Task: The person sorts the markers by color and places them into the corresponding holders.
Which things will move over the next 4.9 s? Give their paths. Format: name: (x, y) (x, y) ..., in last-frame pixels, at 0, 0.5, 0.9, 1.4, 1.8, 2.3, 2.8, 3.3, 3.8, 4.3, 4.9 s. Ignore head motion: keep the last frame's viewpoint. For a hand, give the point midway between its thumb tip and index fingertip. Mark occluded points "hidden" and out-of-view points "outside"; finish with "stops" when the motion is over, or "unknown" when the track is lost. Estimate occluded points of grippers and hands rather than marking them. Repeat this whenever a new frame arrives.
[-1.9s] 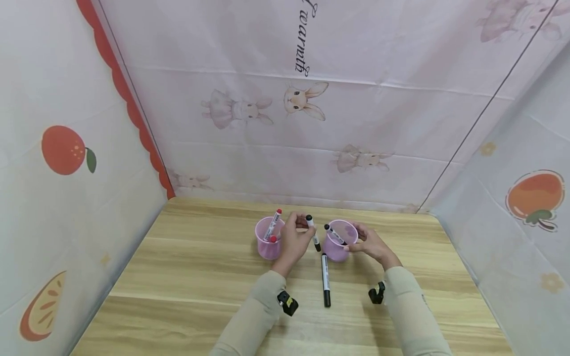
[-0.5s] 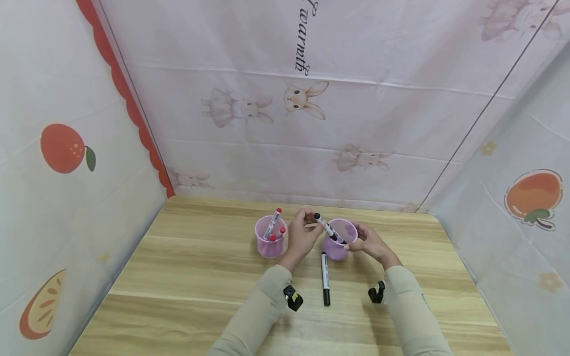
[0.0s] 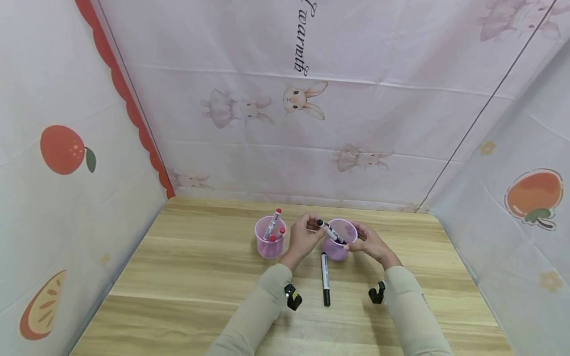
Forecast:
left hand: (319, 225) (319, 228) (322, 230) (323, 233) (324, 233) (326, 235) (326, 234) (324, 236) (323, 245) (323, 256) (322, 262)

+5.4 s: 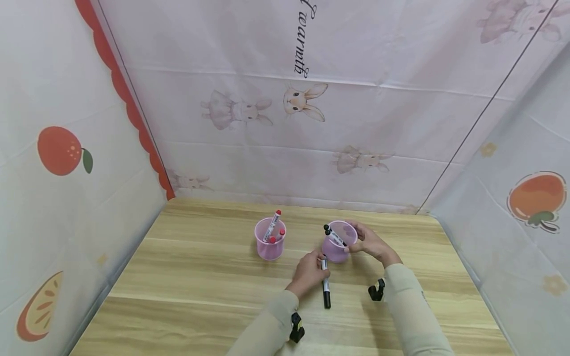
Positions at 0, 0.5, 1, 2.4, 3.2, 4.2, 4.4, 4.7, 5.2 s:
black-capped white marker: (326, 282) (326, 282) (326, 283) (320, 279) (316, 272) (315, 262) (316, 260) (318, 254) (319, 248)
left hand: (322, 266) (324, 266) (328, 276) (321, 265) (315, 255) (313, 244) (313, 242) (313, 238) (313, 235)

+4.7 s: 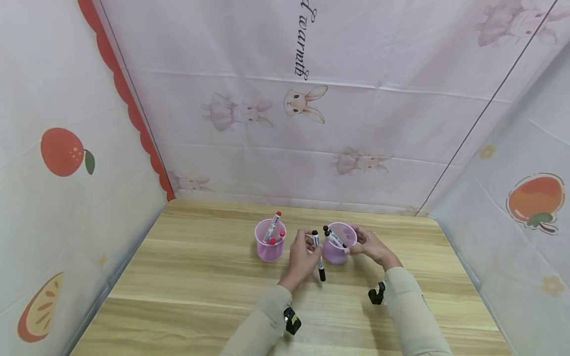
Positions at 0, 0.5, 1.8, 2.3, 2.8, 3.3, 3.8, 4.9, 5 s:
black-capped white marker: (319, 255) (320, 249) (320, 234) (322, 231) (326, 233) (329, 234) (332, 238) (338, 243) (339, 243)
left hand: (313, 239) (314, 235) (310, 226) (310, 223) (314, 226) (316, 228) (320, 233) (328, 238) (329, 238)

